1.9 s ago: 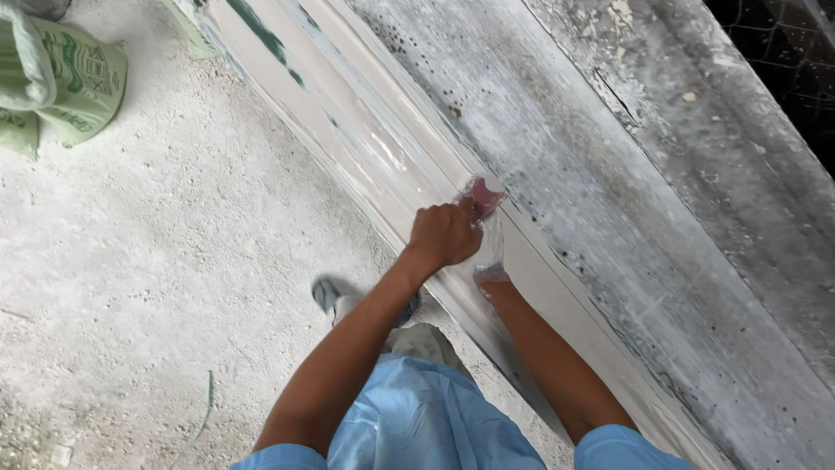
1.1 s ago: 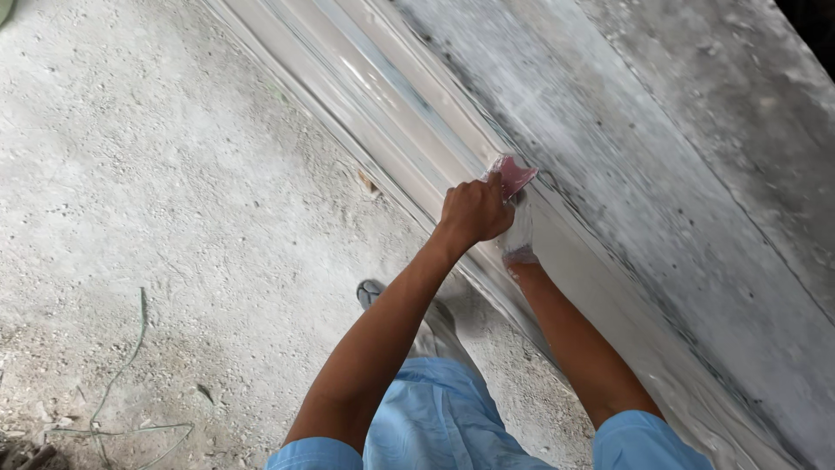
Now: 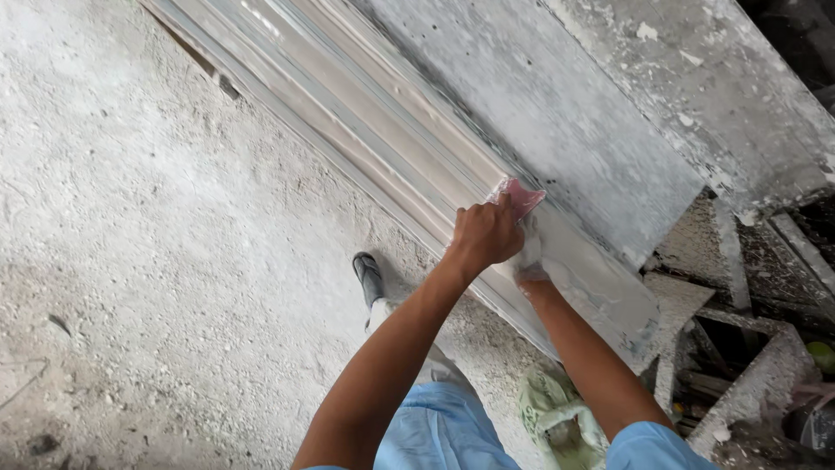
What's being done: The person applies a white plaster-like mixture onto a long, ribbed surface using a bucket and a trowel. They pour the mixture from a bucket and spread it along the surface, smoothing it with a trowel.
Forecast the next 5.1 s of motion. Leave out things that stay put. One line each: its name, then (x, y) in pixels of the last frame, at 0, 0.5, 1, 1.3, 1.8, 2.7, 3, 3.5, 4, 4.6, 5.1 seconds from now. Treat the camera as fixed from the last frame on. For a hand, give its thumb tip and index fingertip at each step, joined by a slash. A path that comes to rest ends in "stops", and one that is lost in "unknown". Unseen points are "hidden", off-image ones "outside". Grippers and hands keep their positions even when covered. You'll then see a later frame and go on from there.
maroon plastic scraper: (514, 202) (574, 275) (557, 284) (562, 288) (631, 321) (524, 287) (519, 292) (487, 302) (437, 310) (281, 216) (35, 115)
left hand: (511, 223)/(501, 202) (568, 300)/(564, 282) (553, 296)/(553, 290) (553, 306)/(552, 280) (588, 342)/(621, 324) (489, 318)/(521, 293) (489, 328)/(508, 301) (467, 342)/(475, 316) (434, 346)/(430, 324) (285, 261)/(277, 239) (44, 162)/(20, 127)
right hand: (501, 219)/(509, 199) (539, 286)/(551, 263) (541, 325)/(561, 287) (562, 279)/(568, 267) (584, 277)/(565, 286) (649, 287)/(636, 290) (698, 276)/(688, 267) (542, 333)/(559, 272) (511, 297)/(522, 248) (364, 172)/(376, 120) (167, 40)/outside

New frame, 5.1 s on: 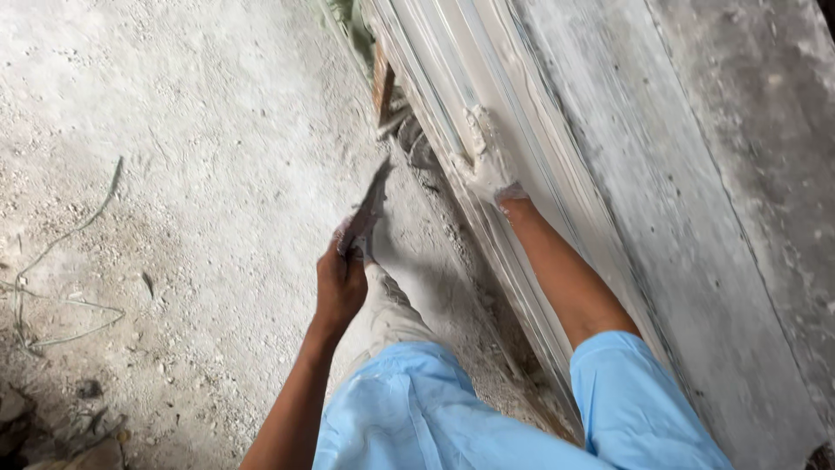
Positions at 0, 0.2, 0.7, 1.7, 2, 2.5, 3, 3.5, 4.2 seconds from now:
maroon plastic scraper: (367, 209) (289, 99) outside outside outside outside outside outside outside
left hand: (354, 246)/(354, 215) (281, 140)/(279, 112) outside outside outside outside outside outside outside
right hand: (455, 156)/(471, 110) (390, 67)/(399, 18) outside outside outside outside outside outside outside

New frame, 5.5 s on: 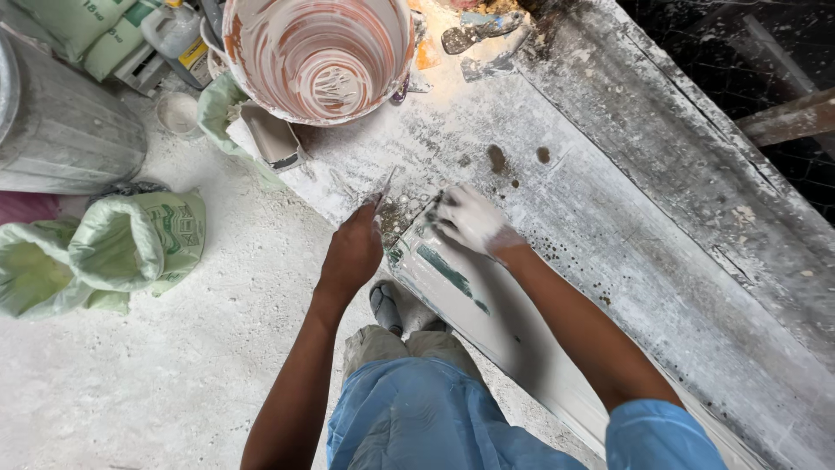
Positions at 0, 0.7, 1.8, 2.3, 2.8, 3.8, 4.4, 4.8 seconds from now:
maroon plastic scraper: (380, 196) (457, 216) (448, 235) (453, 224) (467, 230) (498, 253) (477, 235) (512, 265)
left hand: (372, 227)/(373, 203) (477, 236)/(468, 212) (469, 263)/(459, 233) (473, 250)/(461, 220) (491, 251)/(472, 220) (522, 275)/(496, 246) (496, 256)/(473, 230) (532, 287)/(504, 271)
right hand: (440, 228)/(445, 221) (462, 261)/(465, 229) (501, 196)/(494, 192) (442, 252)/(444, 232) (457, 251)/(454, 234) (477, 282)/(476, 266) (452, 260)/(448, 244) (513, 276)/(489, 259)

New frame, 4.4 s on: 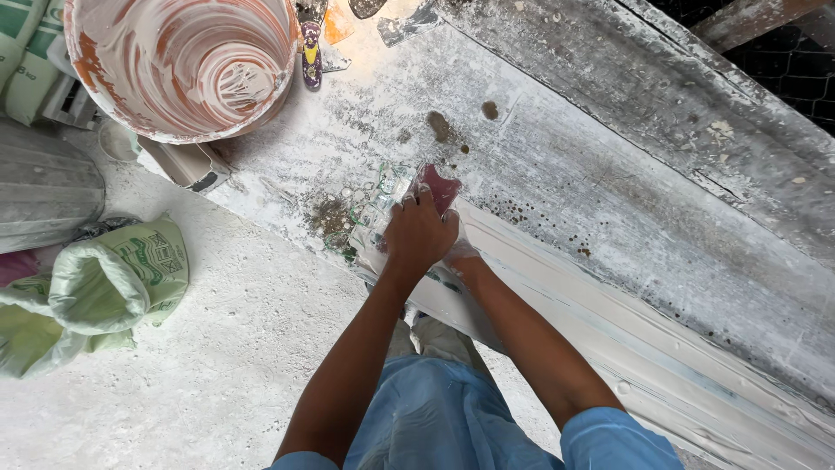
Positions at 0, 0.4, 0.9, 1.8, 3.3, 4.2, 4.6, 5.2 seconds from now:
maroon plastic scraper: (428, 200) (471, 222) (589, 263) outside outside outside outside outside
left hand: (452, 217)/(423, 195) (496, 241)/(466, 229) (618, 282)/(578, 267) outside outside outside outside outside
right hand: (421, 228)/(415, 212) (485, 229)/(456, 219) (562, 265)/(543, 255) outside/(816, 343) outside outside outside outside

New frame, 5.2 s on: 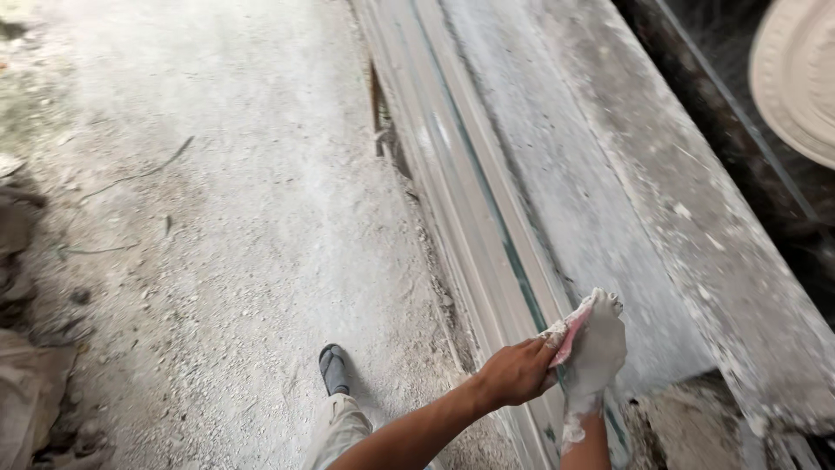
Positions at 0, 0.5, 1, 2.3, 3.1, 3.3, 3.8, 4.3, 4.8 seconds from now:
maroon plastic scraper: (571, 330) (474, 276) (449, 269) (366, 93) outside outside outside outside outside
left hand: (555, 371)/(558, 324) (455, 278)/(470, 288) (424, 267)/(445, 271) (346, 89)/(360, 98) outside outside outside outside outside
right hand: (588, 311)/(599, 296) (581, 319)/(569, 324) (608, 336)/(575, 298) (475, 84)/(470, 86) outside outside outside outside outside

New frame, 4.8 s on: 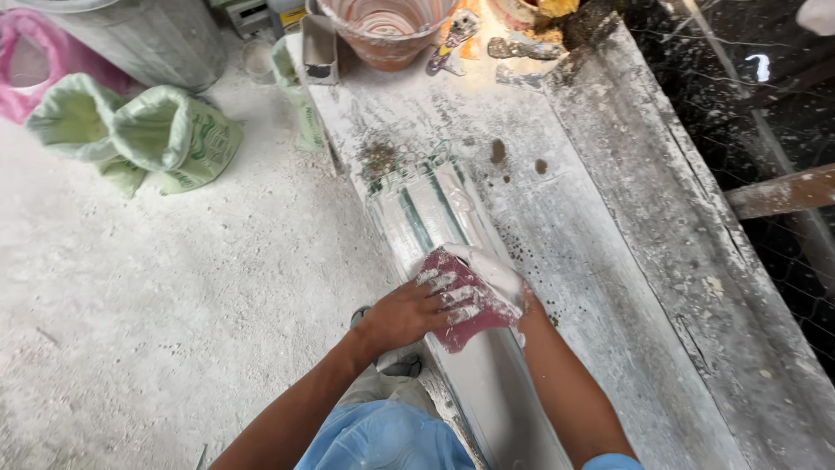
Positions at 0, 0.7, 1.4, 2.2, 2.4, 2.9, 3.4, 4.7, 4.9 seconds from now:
maroon plastic scraper: (462, 300) (348, 242) (331, 188) (289, 199) (251, 201) (221, 191) (211, 172) (438, 222) (429, 231)
left hand: (433, 322)/(451, 314) (334, 275)/(343, 260) (313, 218)/(321, 202) (265, 225)/(288, 208) (229, 227)/(244, 206) (212, 222)/(215, 205) (209, 193)/(212, 178) (430, 232)/(439, 226) (420, 231)/(427, 232)
right hand: (462, 254)/(434, 255) (442, 191)/(436, 204) (388, 181)/(385, 185) (312, 183)/(312, 189) (288, 171)/(293, 181) outside outside (465, 157)/(454, 159) (470, 160)/(463, 168)

